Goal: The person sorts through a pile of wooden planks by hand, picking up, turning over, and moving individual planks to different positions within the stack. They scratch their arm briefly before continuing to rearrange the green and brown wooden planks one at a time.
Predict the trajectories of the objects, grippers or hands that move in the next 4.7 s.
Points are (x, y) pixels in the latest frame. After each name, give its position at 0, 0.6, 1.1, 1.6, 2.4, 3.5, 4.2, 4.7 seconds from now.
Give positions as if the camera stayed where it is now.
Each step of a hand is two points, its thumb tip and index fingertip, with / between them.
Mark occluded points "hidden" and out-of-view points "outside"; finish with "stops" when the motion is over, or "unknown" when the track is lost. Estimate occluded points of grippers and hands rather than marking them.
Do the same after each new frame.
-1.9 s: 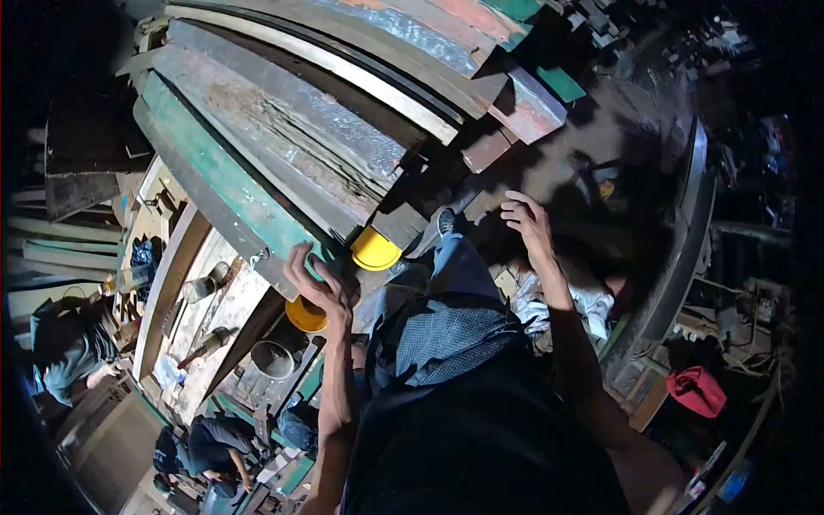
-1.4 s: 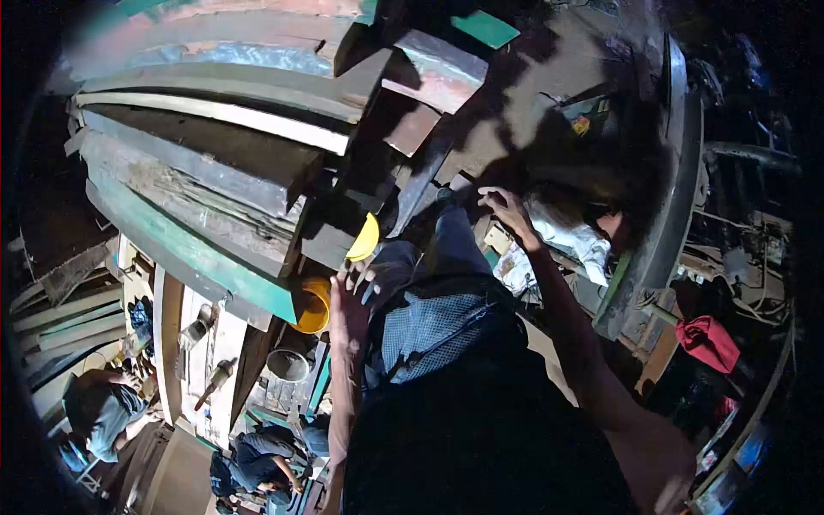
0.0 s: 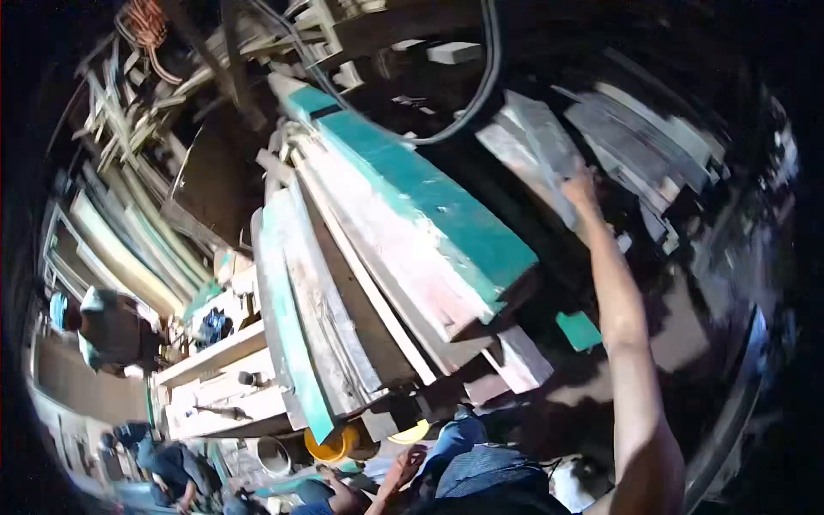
dark plank with green paint flecks: (543, 144) (550, 148) (562, 210) (597, 267) (610, 357) (476, 325) (346, 288) (336, 273)
left hand: (424, 460)/(422, 453) (385, 474)/(387, 474) (521, 429)/(527, 407) (594, 304)/(597, 305) (641, 411)/(615, 413) (567, 491)/(541, 468) (303, 300)/(304, 277) (312, 294)/(310, 277)
right hand: (560, 179)/(581, 157) (557, 188)/(575, 166) (612, 284)/(620, 252) (646, 368)/(656, 324) (642, 492)/(669, 459) outside/(635, 492) (434, 414)/(434, 375) (379, 401)/(369, 388)

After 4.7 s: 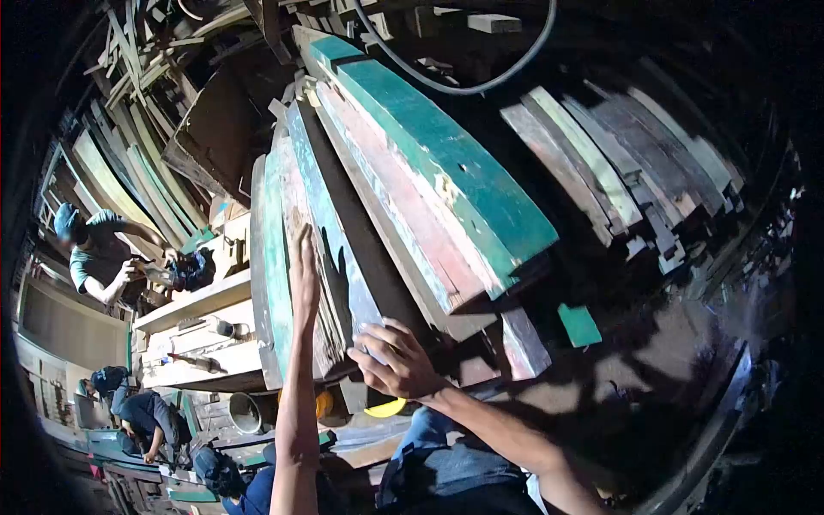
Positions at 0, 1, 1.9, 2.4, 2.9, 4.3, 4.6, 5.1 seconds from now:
dark plank with green paint flecks: (335, 225) (340, 205) stops
pale green and brown plank: (586, 154) (586, 154) (586, 154) (586, 154) (586, 154) (628, 299) (617, 315) (630, 302)
left hand: (306, 240)/(306, 223) (285, 149)/(287, 145) (295, 231)/(288, 224) (275, 273)/(273, 262) (326, 362)/(315, 347) (622, 254)/(635, 268) (621, 271)/(629, 264) (667, 362)/(666, 348)
right hand: (363, 368)/(355, 352) (384, 315)/(377, 301) (590, 254)/(574, 238) (639, 338)/(633, 329) (634, 232)/(650, 226) (710, 424)/(713, 413) (681, 470)/(695, 453) (660, 505)/(668, 492)

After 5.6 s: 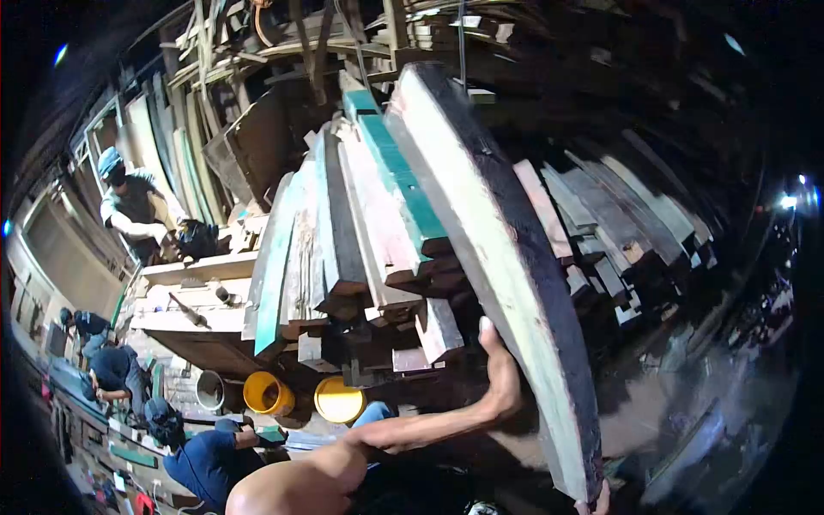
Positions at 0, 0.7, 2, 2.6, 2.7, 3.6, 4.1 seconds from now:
pale green and brown plank: (496, 257) (309, 258) (294, 227) (299, 211) (296, 211) stops
left hand: (479, 319)/(519, 311) (251, 224)/(280, 221) (270, 210)/(280, 209) (292, 184)/(291, 183) (289, 185)/(288, 183) (268, 230)/(275, 230) (266, 236)/(271, 235)
right hand: (585, 491)/(598, 472) (377, 411)/(408, 389) (257, 318)/(257, 306) (272, 274)/(272, 267) (272, 273)/(272, 267) (336, 279)/(348, 269) (333, 290)/(346, 284)

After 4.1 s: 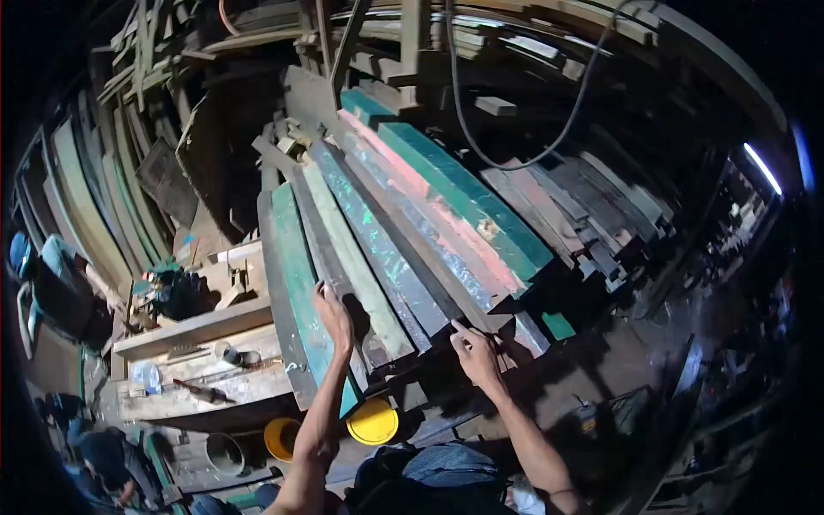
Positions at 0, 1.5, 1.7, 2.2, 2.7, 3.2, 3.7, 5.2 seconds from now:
weathered plank with a square hole: (524, 214) (524, 214) (524, 214) (524, 214) (524, 214) (533, 216) (546, 219) (564, 228)
left hand: (328, 289)/(322, 284) (536, 421)/(531, 411) (502, 425)/(503, 414) (578, 374)/(576, 368) (615, 317)/(608, 310) (591, 278)/(581, 271) (566, 264)/(555, 265) (573, 259)/(568, 254)
right hand: (456, 336)/(459, 325) (557, 456)/(555, 453) (563, 432)/(564, 427) (602, 283)/(602, 277) (564, 257)/(557, 252) (577, 253)/(569, 252) (588, 246)/(573, 248) (557, 227)/(561, 235)

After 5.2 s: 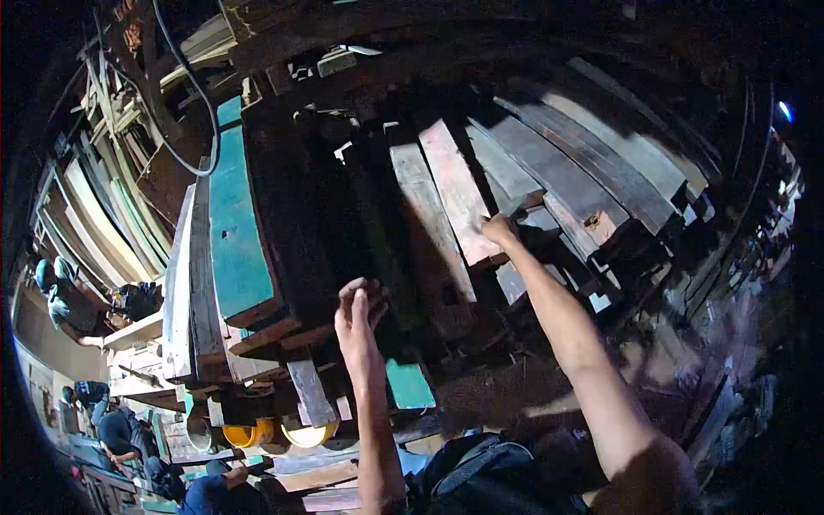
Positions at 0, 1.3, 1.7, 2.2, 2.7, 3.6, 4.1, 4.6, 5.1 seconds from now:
pink and gray plank: (457, 191) (568, 279) (559, 299) (408, 270) (169, 364) (170, 330) (170, 309) (178, 273) (177, 271)
left hand: (358, 294)/(363, 283) (501, 251)/(537, 242) (524, 289)/(559, 275) (380, 367)/(435, 309) (107, 378)/(129, 354) (153, 297)/(157, 287) (158, 285)/(160, 274) (167, 243)/(167, 235) (166, 254)/(167, 244)
right hand: (472, 216)/(492, 226) (654, 400)/(690, 363) (646, 458)/(681, 429) (659, 435)/(686, 394) (366, 504)/(421, 444) (174, 435)/(171, 403) (170, 420)/(159, 411) (154, 355)/(149, 344) (152, 354)/(150, 345)

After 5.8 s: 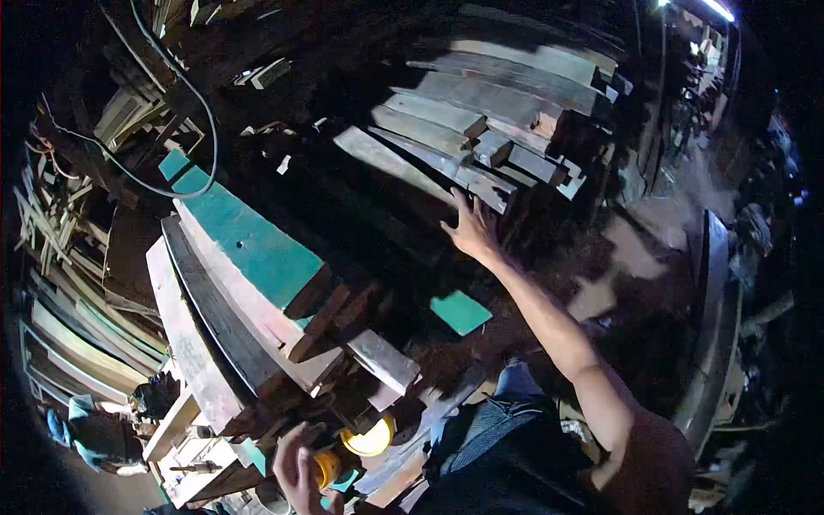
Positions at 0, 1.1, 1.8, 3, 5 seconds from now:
weathered plank with a square hole: (393, 162) (469, 175) (496, 199) (482, 201) hidden
left hand: (303, 447)/(298, 425) (477, 217)/(481, 214) (538, 217)/(521, 230) (518, 240)/(535, 231) unknown
right hand: (442, 226)/(454, 189) (543, 205)/(531, 178) (604, 221)/(598, 221) (594, 253)/(596, 229) unknown

